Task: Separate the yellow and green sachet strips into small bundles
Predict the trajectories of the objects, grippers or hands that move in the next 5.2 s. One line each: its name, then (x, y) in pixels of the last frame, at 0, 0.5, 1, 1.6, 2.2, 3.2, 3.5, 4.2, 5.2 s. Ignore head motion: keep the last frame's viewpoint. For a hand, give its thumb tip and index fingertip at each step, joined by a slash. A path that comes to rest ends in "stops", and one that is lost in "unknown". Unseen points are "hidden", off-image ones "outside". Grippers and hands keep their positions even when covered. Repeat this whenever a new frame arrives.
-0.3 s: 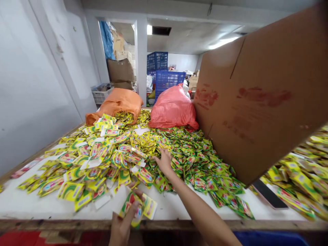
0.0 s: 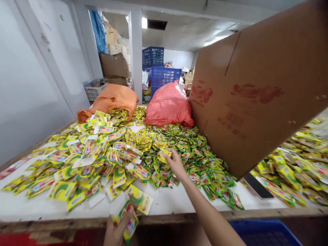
yellow carton with white flap: (126, 217) (138, 214) (138, 214) (147, 204) (159, 193) (168, 201) (166, 200) stops
bundle of yellow and green sachets: (165, 156) (156, 177) (155, 180) (161, 191) (172, 193) (169, 185) (166, 185) (166, 187) (163, 188)
left hand: (134, 209)/(131, 197) (145, 204)/(144, 195) (145, 203)/(145, 192) (154, 194)/(155, 190) (169, 195)/(167, 187) (179, 201)/(177, 194) (177, 201)/(176, 194) (175, 198)/(172, 192) (174, 198)/(172, 193)
right hand: (161, 158)/(159, 156) (156, 178)/(154, 172) (156, 182)/(157, 182) (161, 195)/(160, 193) (171, 191)/(169, 187) (171, 182)/(166, 177) (171, 188)/(163, 180) (170, 188)/(168, 182) (168, 188)/(166, 184)

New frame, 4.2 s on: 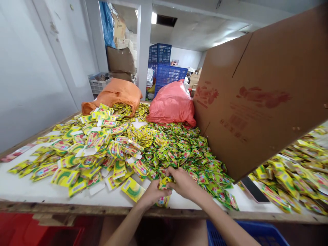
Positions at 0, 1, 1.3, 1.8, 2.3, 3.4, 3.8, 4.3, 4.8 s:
yellow carton with white flap: (139, 168) (139, 168) (139, 168) (139, 168) (139, 168) (138, 166) (131, 186) (136, 187) (137, 180)
left hand: (173, 193)/(171, 187) (172, 193)/(171, 188) (168, 191)/(166, 178) (161, 188)/(160, 185) (160, 184)/(162, 183) (138, 169)/(128, 160) (128, 182)/(128, 175) (133, 181)/(133, 173) (133, 177)/(136, 172)
right hand: (168, 183)/(167, 177) (167, 183)/(166, 179) (161, 189)/(160, 189) (166, 183)/(163, 183) (164, 185)/(162, 184) (205, 195)/(203, 192) (157, 143)/(158, 141) (155, 146)/(158, 141) (157, 135)/(158, 134)

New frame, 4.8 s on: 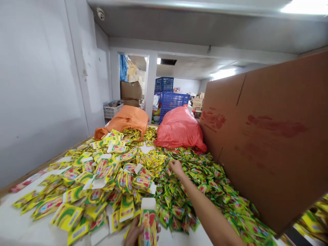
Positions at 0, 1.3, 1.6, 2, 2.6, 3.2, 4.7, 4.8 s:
yellow carton with white flap: (149, 224) outside (169, 236) (173, 243) (171, 238) (174, 240) outside outside
bundle of yellow and green sachets: (170, 167) outside outside outside outside outside (177, 227) (178, 226)
left hand: (144, 220)/(147, 212) outside/(183, 235) (174, 238)/(169, 218) (176, 243)/(173, 223) (178, 240)/(176, 228) (182, 242)/(182, 240) (184, 243)/(185, 235) (183, 242)/(183, 235)
right hand: (167, 162)/(168, 161) (191, 242)/(190, 241) outside/(188, 241) outside outside outside (180, 225)/(179, 221) (184, 226)/(182, 219)

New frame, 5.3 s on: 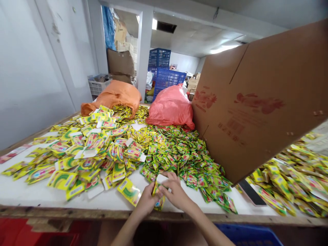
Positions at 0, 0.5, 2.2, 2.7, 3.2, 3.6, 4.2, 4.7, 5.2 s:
yellow carton with white flap: (130, 192) (130, 192) (138, 184) (139, 184) (140, 184) (137, 189) (137, 191) (139, 196) (140, 197)
bundle of yellow and green sachets: hidden hidden hidden (158, 139) (160, 142) (154, 147) (155, 152) (142, 179) (141, 182)
left hand: (164, 191)/(164, 186) (159, 189)/(158, 184) (142, 192)/(143, 175) unknown
right hand: (161, 186)/(162, 191) (166, 187)/(163, 185) (183, 186)/(180, 186) (159, 136)/(161, 134) (159, 140)/(159, 143) (153, 148)/(155, 147) (153, 154)/(156, 147) (146, 177)/(141, 176) (143, 181)/(140, 176)

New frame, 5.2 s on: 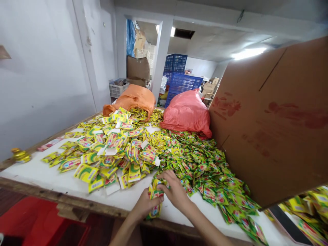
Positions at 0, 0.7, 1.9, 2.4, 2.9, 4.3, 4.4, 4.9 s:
yellow carton with white flap: (155, 202) (163, 200) (162, 203) (161, 204) hidden hidden hidden hidden
yellow carton with white flap: (149, 158) (149, 158) (149, 158) (149, 158) (151, 156) (155, 189) (156, 192) (159, 197)
bundle of yellow and green sachets: hidden hidden hidden hidden hidden (172, 145) (172, 152) (162, 183)
left hand: (164, 196)/(162, 193) (170, 200)/(168, 186) (163, 190)/(164, 190) (162, 194)/(164, 195) (151, 162)/(155, 153) (160, 189)/(159, 188) (162, 191)/(161, 190) (167, 201)/(165, 200)
right hand: (159, 185)/(157, 180) (166, 196)/(165, 195) (167, 191)/(165, 192) (168, 197)/(165, 195) (221, 212)/(218, 211) (171, 147)/(171, 143) (170, 153)/(169, 149) (165, 185)/(162, 182)

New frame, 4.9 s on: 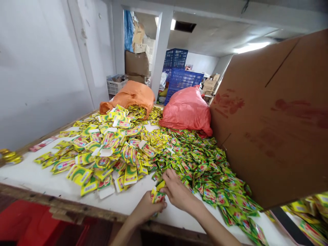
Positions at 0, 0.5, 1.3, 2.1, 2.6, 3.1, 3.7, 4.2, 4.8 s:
yellow carton with white flap: (157, 200) (157, 206) (161, 206) (161, 209) (164, 211) hidden hidden hidden hidden
yellow carton with white flap: (148, 149) (148, 149) (148, 149) (148, 149) (148, 149) (139, 147) (140, 200) (145, 197) (154, 202)
bundle of yellow and green sachets: hidden hidden hidden hidden hidden hidden (158, 150) (175, 184) (180, 208)
left hand: (166, 205)/(164, 204) (166, 206)/(166, 199) (161, 200)/(157, 192) (160, 194)/(162, 194) (160, 194)/(163, 194) (144, 150)/(149, 148) (140, 201)/(147, 189) (153, 192)/(150, 177) (163, 199)/(162, 191)
right hand: (165, 189)/(161, 185) (164, 190)/(163, 190) (166, 200)/(167, 191) (164, 195)/(162, 195) (174, 201)/(169, 200) (206, 202)/(203, 200) (157, 153)/(157, 148) (177, 183)/(176, 178) (182, 216)/(185, 208)

